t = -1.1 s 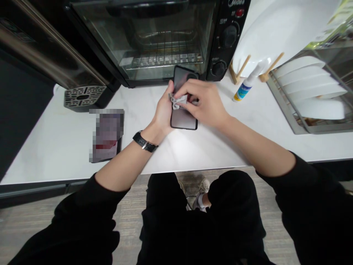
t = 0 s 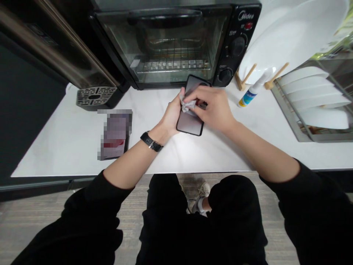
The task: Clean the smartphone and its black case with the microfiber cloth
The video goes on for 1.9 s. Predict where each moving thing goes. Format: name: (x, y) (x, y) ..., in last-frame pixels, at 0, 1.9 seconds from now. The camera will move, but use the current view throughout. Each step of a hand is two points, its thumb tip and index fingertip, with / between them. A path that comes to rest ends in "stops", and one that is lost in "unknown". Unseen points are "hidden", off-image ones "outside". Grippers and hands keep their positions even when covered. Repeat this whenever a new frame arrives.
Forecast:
light gray microfiber cloth: (188, 105) (195, 90)
right hand: (189, 105)/(185, 106) (202, 98)/(191, 98)

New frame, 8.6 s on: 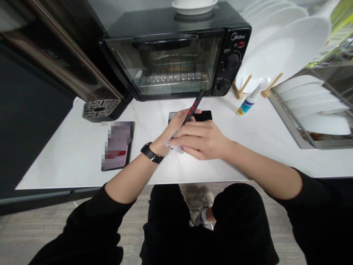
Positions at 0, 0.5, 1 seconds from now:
smartphone in black case: (189, 116) (186, 124) (190, 116)
light gray microfiber cloth: (175, 146) (199, 99) (175, 146)
right hand: (182, 140)/(173, 142) (205, 103)/(193, 101) (182, 143)/(171, 143)

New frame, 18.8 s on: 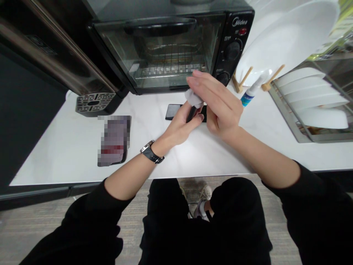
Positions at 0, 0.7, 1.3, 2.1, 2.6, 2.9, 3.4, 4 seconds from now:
smartphone in black case: (192, 111) (196, 109) (198, 107) (196, 107) (196, 114) (193, 116) (198, 106) (197, 112)
light gray microfiber cloth: (194, 98) (205, 94) (203, 88) (203, 91) (203, 102) (196, 109) (204, 87) (201, 98)
left hand: (205, 116)/(207, 106) (204, 121)/(209, 102) (207, 121)/(209, 110) (205, 120)/(208, 108) (205, 121)/(209, 106) (205, 120)/(208, 109) (207, 121)/(211, 96) (207, 122)/(209, 110)
right hand: (205, 110)/(189, 88) (222, 100)/(196, 79) (216, 91)/(196, 79) (209, 97)/(193, 75) (209, 107)/(187, 92) (208, 115)/(188, 97) (213, 99)/(194, 78) (214, 103)/(185, 85)

